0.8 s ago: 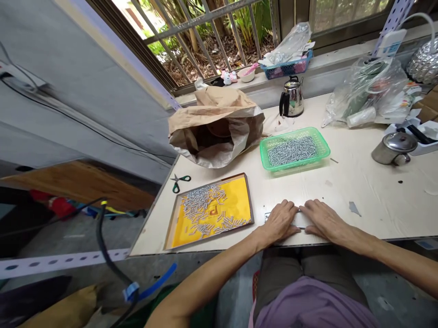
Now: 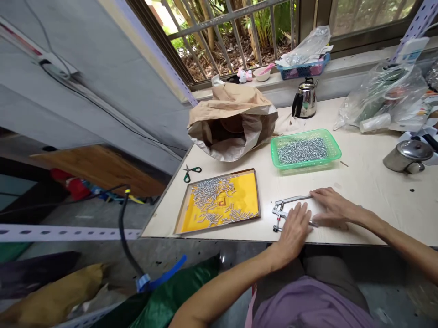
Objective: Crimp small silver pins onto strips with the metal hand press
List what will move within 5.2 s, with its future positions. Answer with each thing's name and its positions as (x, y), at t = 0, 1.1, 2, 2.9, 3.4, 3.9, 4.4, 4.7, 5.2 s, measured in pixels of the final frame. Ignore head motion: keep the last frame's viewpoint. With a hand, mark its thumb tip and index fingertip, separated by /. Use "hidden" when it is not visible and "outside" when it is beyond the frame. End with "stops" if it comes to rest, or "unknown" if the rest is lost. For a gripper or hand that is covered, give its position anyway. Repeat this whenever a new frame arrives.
metal hand press: (287, 212) (285, 217) (287, 216) (289, 218) (290, 219) (290, 220) (291, 219) (291, 219) (297, 217)
small silver pin: hidden hidden (274, 220) (276, 226) (277, 227) (278, 229) (277, 229) (277, 229) hidden
left hand: (310, 226)/(312, 212) (236, 211)/(239, 213) (275, 220)/(274, 223) (275, 225)/(274, 231) (279, 226)/(275, 233) (283, 232)/(276, 236) (283, 232)/(276, 237) (281, 233)/(276, 237) (291, 228)/(290, 222)
right hand: (311, 214)/(308, 193) (295, 173)/(291, 169) (309, 221)/(310, 226) (319, 224)/(311, 233) (318, 225)/(311, 232) (317, 225)/(310, 232) (305, 228)/(302, 211) (307, 230)/(299, 199) (309, 228)/(306, 213)

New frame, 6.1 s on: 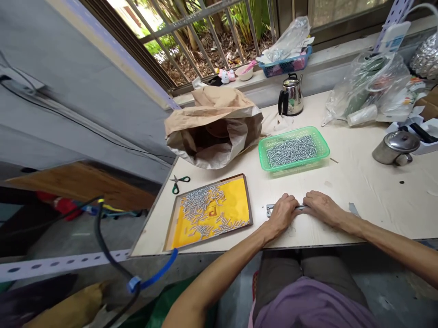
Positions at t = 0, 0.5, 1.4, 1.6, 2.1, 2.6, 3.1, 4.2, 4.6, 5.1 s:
metal hand press: (293, 210) (279, 215) (271, 219) (271, 219) (277, 219) (280, 221) (281, 224) (291, 220) (298, 220) (295, 217)
small silver pin: hidden hidden hidden hidden (266, 224) (271, 230) (273, 234) hidden hidden hidden
left hand: (303, 209)/(299, 210) (310, 227)/(310, 218) (239, 218)/(240, 220) (238, 218)/(240, 222) (264, 229)/(267, 227) (273, 230)/(270, 232) (277, 236)/(272, 240) (292, 231)/(289, 211) (300, 231)/(299, 213) (301, 219)/(297, 215)
right hand: (302, 206)/(306, 208) (300, 187)/(301, 189) (267, 219)/(267, 225) (273, 169)/(270, 168) (298, 222)/(299, 227) (306, 227)/(301, 237) (306, 226)/(300, 233) (302, 228)/(297, 211) (307, 225)/(304, 216) (306, 213)/(305, 216)

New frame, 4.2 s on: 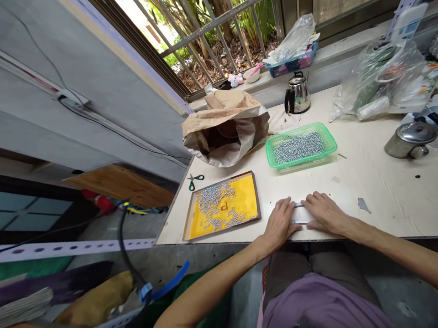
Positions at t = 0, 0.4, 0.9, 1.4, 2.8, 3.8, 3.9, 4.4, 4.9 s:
metal hand press: (298, 215) (304, 215) (302, 213) (289, 215) stops
small silver pin: hidden hidden hidden hidden hidden (240, 202) (236, 202) (229, 207) (275, 224)
left hand: (299, 226)/(296, 206) (308, 226)/(306, 208) (308, 215)/(305, 211) (322, 235)/(318, 219) (246, 214)/(249, 219) (245, 201)/(243, 203) (243, 202)/(241, 204) (233, 204)/(230, 206) (279, 225)/(275, 226)
right hand: (309, 223)/(304, 207) (315, 221)/(311, 211) (313, 209)/(312, 212) (304, 189)/(304, 191) (302, 220)/(300, 222) (235, 201)/(235, 193) (230, 202)/(231, 195) (234, 201)/(233, 205) (309, 224)/(309, 226)

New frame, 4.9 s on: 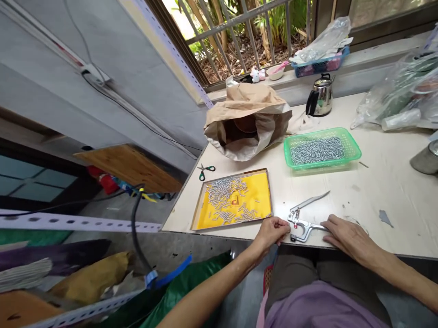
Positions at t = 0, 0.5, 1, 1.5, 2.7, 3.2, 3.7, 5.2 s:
metal hand press: (303, 220) (304, 221) (303, 222) (301, 221) (320, 222) (316, 218) (304, 221) (309, 224)
left hand: (293, 227)/(288, 228) (296, 232)/(292, 235) (298, 235)/(291, 238) (299, 235)/(292, 239) (325, 232)/(324, 221) (325, 224)/(323, 214) (338, 267)/(343, 250) (254, 200)/(260, 196)
right hand: (325, 231)/(324, 232) (338, 229)/(330, 238) (332, 232)/(325, 235) (324, 230)/(314, 197) (334, 227)/(324, 217) (332, 221)/(324, 214) (303, 225)/(301, 230) (323, 274)/(319, 254)

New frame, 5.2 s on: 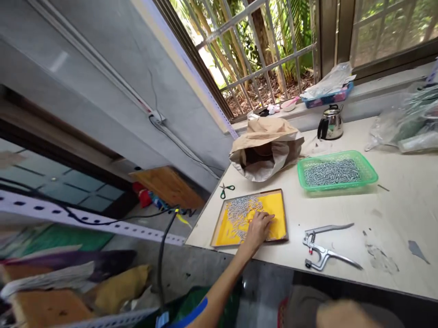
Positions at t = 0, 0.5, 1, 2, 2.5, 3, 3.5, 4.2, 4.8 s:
metal hand press: (321, 247) (320, 244) (319, 246) (320, 245) (320, 246) (318, 246) (319, 247) (334, 245) (329, 241)
small silver pin: hidden (282, 228) (308, 254) (307, 253) (308, 256) (307, 256) (306, 257) hidden hidden
left hand: (268, 220)/(273, 216) (281, 230)/(283, 231) (310, 254)/(306, 258) (311, 253)/(307, 260) (309, 259)/(305, 265) (310, 259)/(304, 266) (306, 258)/(305, 266) (332, 257)/(334, 233) (333, 244)/(332, 240)
right hand: (336, 299)/(333, 281) (343, 253)/(341, 262) (347, 257)/(338, 264) (346, 255)/(341, 263) (344, 254)/(340, 263) (335, 258)/(327, 230) (336, 255)/(328, 229) (344, 261)/(334, 233) (341, 242)/(339, 238)

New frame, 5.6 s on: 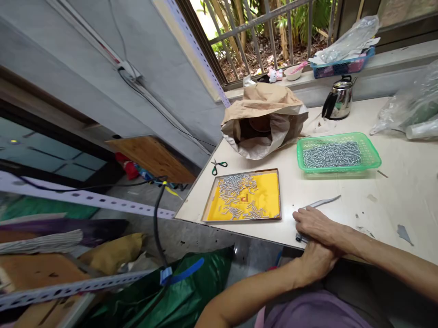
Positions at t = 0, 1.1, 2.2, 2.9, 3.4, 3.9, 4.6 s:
metal hand press: (311, 221) (310, 223) (311, 224) (309, 225) (323, 226) (322, 226) (312, 222)
left hand: (335, 249)/(341, 229) (262, 210)/(261, 213) (303, 236)/(298, 240) (306, 236)/(298, 242) (325, 236)/(327, 215) (328, 229)/(323, 228) (347, 258)/(342, 234)
right hand: (300, 223)/(300, 229) (328, 231)/(324, 233) (335, 234)/(326, 239) (328, 234)/(321, 207) (332, 239)/(329, 219) (336, 226)/(335, 231) (330, 199)/(328, 202)

